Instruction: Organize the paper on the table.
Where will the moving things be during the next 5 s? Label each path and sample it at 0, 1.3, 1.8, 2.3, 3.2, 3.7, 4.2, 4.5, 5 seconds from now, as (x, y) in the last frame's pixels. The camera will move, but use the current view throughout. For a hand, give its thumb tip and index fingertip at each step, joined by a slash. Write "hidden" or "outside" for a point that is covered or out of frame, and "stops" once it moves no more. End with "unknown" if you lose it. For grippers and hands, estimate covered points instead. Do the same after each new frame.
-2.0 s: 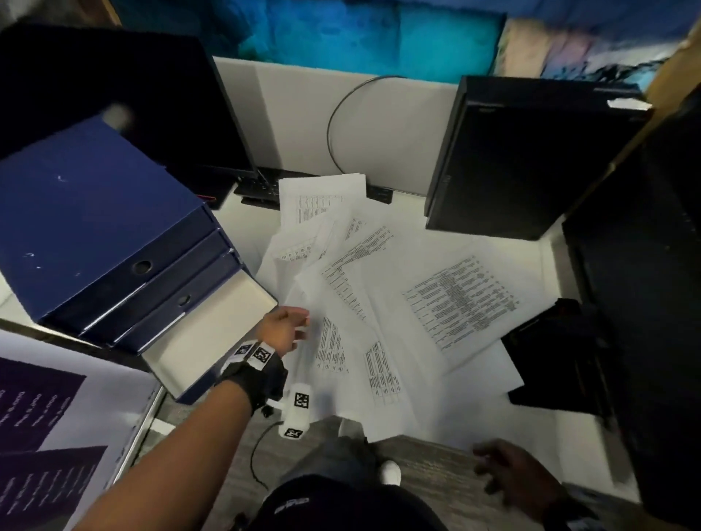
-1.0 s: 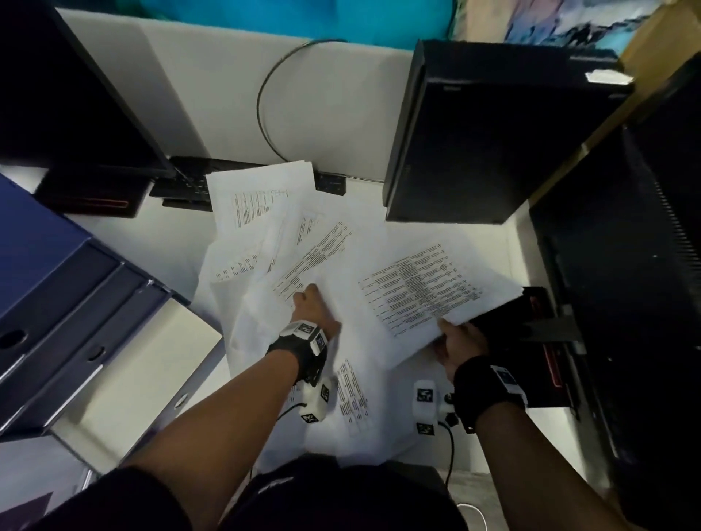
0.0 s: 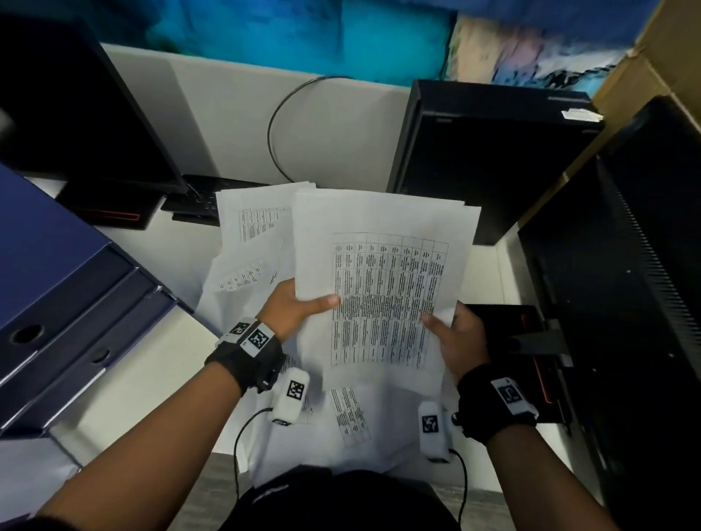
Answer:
stack of white papers: (383, 293) (281, 291) (277, 288) (265, 286) (335, 285) (262, 284) (283, 291) stops
blank white sheets: hidden (399, 332) (396, 329) (425, 253) (340, 279) hidden hidden hidden hidden
printed sheets with corner mark: hidden hidden hidden hidden hidden (403, 319) (394, 329) (394, 333) (390, 336)
left hand: (342, 298)/(335, 282) (253, 300)/(242, 316) (248, 301)/(238, 312) (238, 296)/(231, 306) (315, 302)/(312, 284) (249, 305)/(239, 296) (267, 310)/(257, 304) (271, 307)/(259, 296) (265, 307)/(260, 298)
right hand: (422, 317)/(425, 303) (413, 367)/(444, 340) (423, 359)/(444, 329) (478, 283)/(473, 268) (383, 305)/(384, 284) (433, 347)/(438, 335) (423, 349)/(437, 329) (412, 352)/(440, 325) (403, 358)/(453, 321)

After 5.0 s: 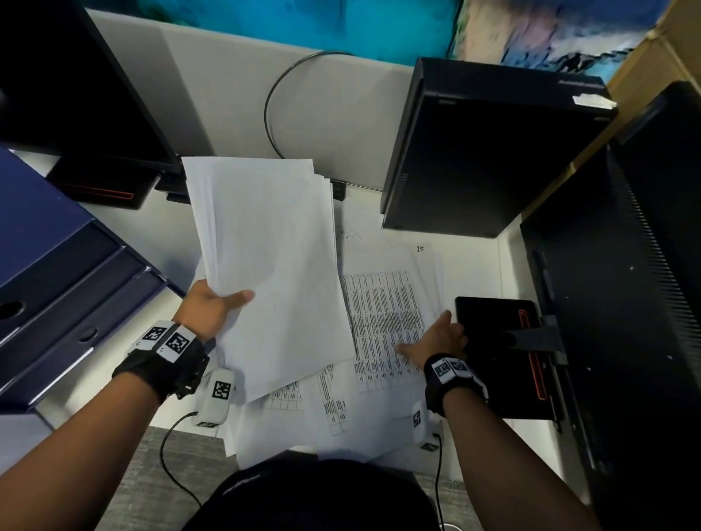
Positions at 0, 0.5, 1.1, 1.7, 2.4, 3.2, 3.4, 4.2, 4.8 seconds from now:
stack of white papers: (274, 272) (270, 271) (276, 270) (350, 287) (413, 301) (411, 293) (411, 295) (406, 301) (373, 278)
printed sheets with corner mark: (383, 326) (383, 326) (451, 195) (356, 283) hidden hidden hidden hidden hidden
printed table sheets: (321, 273) (321, 273) (321, 273) (321, 273) (321, 273) (312, 272) (305, 274) (281, 154) (348, 271)
left hand: (255, 292)/(250, 283) (250, 292)/(243, 283) (265, 291)/(256, 284) (317, 300)/(316, 279) (290, 301)/(300, 295) (279, 285)/(264, 274) (265, 283)/(262, 276) (230, 205)/(228, 192) (306, 270)/(298, 269)
right hand: (395, 349)/(448, 313) (411, 347)/(440, 312) (474, 253)/(481, 226) (394, 308)/(403, 289) (442, 348)/(440, 330) (437, 338)/(439, 319) (435, 339)/(438, 320) (422, 337)/(422, 320) (402, 319)/(401, 295)

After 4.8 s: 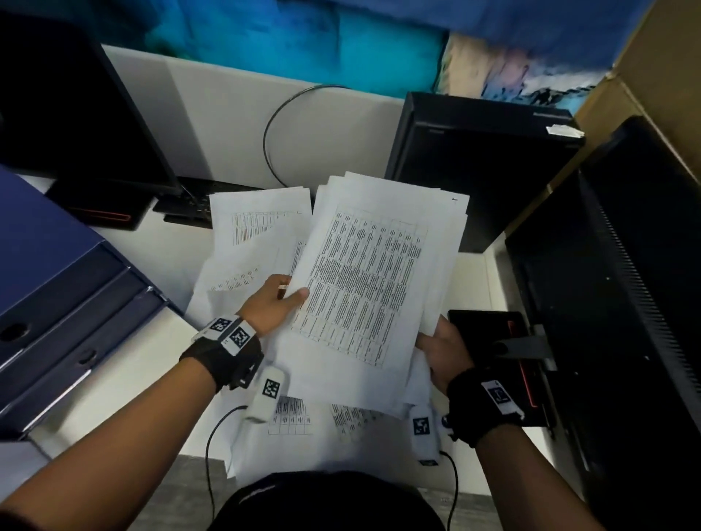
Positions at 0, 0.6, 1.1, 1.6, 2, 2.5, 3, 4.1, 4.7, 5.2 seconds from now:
stack of white papers: (372, 293) (403, 283) (436, 294) (431, 297) (430, 295) (419, 301) (423, 302) (413, 322) (414, 317) (410, 313)
printed table sheets: (353, 419) (353, 419) (353, 419) (346, 379) (326, 338) (314, 287) (362, 256) hidden hidden hidden
printed table sheets: hidden (318, 271) (318, 271) (318, 271) (318, 271) (318, 271) (318, 271) (318, 271) (320, 292) (302, 247)
left hand: (307, 287)/(298, 286) (321, 294)/(323, 286) (306, 334)/(283, 315) (308, 348)/(283, 320) (299, 319)/(279, 320) (243, 253)/(244, 239) (283, 220)/(283, 224) (295, 318)/(269, 314) (289, 313)/(275, 289) (244, 277)/(247, 252)
right hand: (401, 331)/(399, 308) (431, 333)/(436, 313) (458, 344)/(459, 320) (453, 349)/(456, 325) (453, 349)/(456, 324) (447, 349)/(450, 328) (416, 339)/(417, 317) (443, 363)/(443, 343) (442, 359)/(442, 341) (439, 352)/(438, 335)

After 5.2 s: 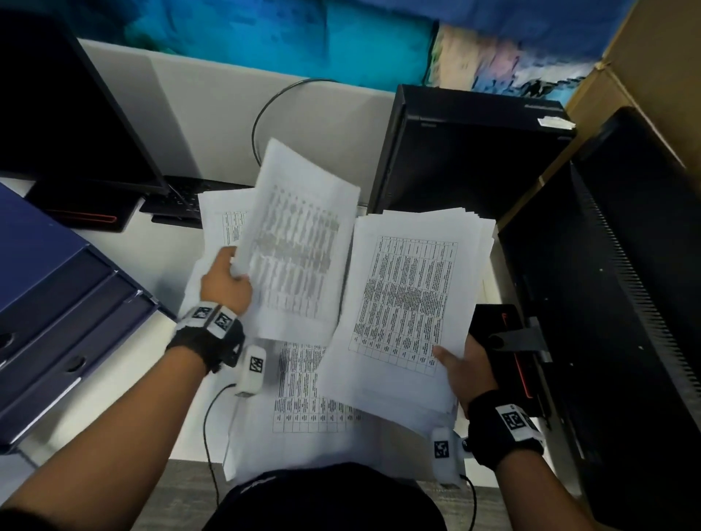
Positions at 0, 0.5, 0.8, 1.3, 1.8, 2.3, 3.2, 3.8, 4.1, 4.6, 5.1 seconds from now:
stack of white papers: (405, 309) (397, 301) (373, 295) (384, 307) (391, 318) (396, 318) (413, 307) (376, 318) (388, 336) (393, 336) (390, 325)
printed table sheets: (296, 250) (327, 258) (361, 286) hidden hidden hidden hidden hidden hidden hidden hidden
printed table sheets: (307, 389) (307, 389) (307, 389) (307, 389) (307, 389) (299, 376) (320, 247) (368, 317) hidden hidden hidden
printed table sheets: hidden hidden (292, 275) (292, 275) (292, 275) (292, 275) (292, 275) (292, 275) (292, 275) (300, 304) (295, 293)
left hand: (237, 278)/(239, 252) (298, 285)/(298, 265) (311, 307)/(304, 284) (308, 322)/(304, 310) (299, 367)/(261, 341) (292, 349)/(274, 348) (285, 236)/(287, 227) (324, 294)/(309, 278) (294, 324)/(291, 313) (278, 333)/(246, 320) (257, 302)/(258, 287)
right hand: (436, 348)/(434, 330) (412, 324)/(414, 308) (420, 315)/(409, 305) (419, 345)/(420, 325) (427, 356)/(427, 336) (430, 356)/(432, 338) (417, 342)/(417, 323) (410, 356)/(409, 336) (427, 370)/(424, 350) (430, 369)/(429, 351) (428, 358)/(427, 338)

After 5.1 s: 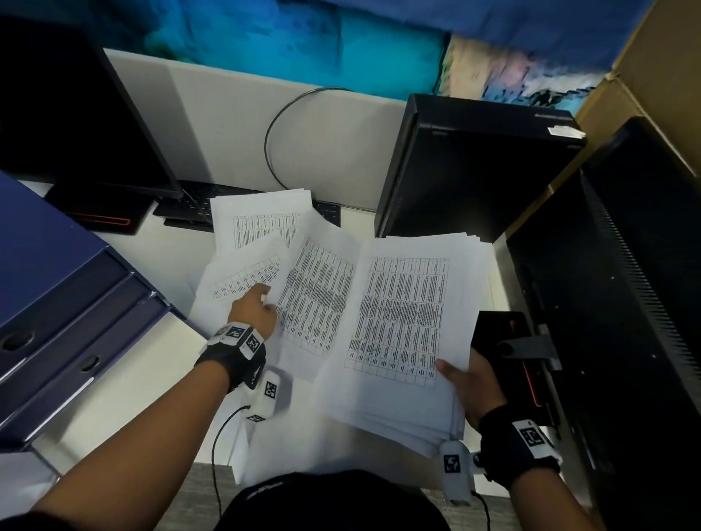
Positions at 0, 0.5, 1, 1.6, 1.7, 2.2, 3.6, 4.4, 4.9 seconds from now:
stack of white papers: (399, 331) (402, 330) (384, 317) (394, 317) (397, 322) (416, 332) (415, 330) (418, 372) (378, 320)
printed table sheets: (313, 296) (299, 214) (391, 316) hidden hidden hidden hidden hidden hidden
blank white sheets: (298, 411) (298, 411) (298, 411) (298, 411) (298, 411) (298, 411) (306, 337) (346, 203) (373, 317)
left hand: (267, 305)/(268, 291) (228, 229)/(234, 216) (329, 332)/(315, 311) (336, 323)/(332, 308) (321, 322)/(321, 317) (270, 327)/(248, 291) (286, 318)/(266, 307) (273, 211)/(271, 201) (334, 295)/(316, 280)
right hand: (437, 363)/(436, 344) (436, 360)/(434, 341) (426, 342)/(421, 323) (425, 348)/(422, 329) (430, 353)/(427, 333) (446, 362)/(444, 342) (442, 359)/(440, 341) (433, 346)/(431, 329) (423, 342)/(421, 321)

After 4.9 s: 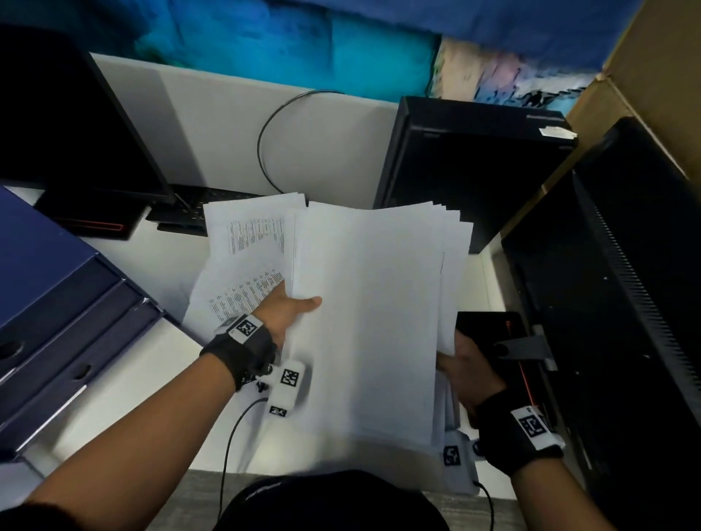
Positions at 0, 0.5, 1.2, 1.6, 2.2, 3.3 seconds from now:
stack of white papers: (372, 323) (391, 287) (406, 281) (418, 311) (404, 335) (394, 343)
printed table sheets: (241, 298) (241, 298) (241, 298) (255, 308) (270, 307) (283, 295)
left hand: (328, 298)/(310, 283) (324, 284)/(319, 264) (341, 310)/(330, 276) (266, 324)/(228, 320) (264, 320)/(209, 319) (244, 307)/(243, 291)
right hand: (418, 345)/(415, 323) (422, 326)/(425, 328) (415, 333)/(427, 328) (430, 348)/(444, 339) (425, 364)/(433, 351) (420, 366)/(429, 355)

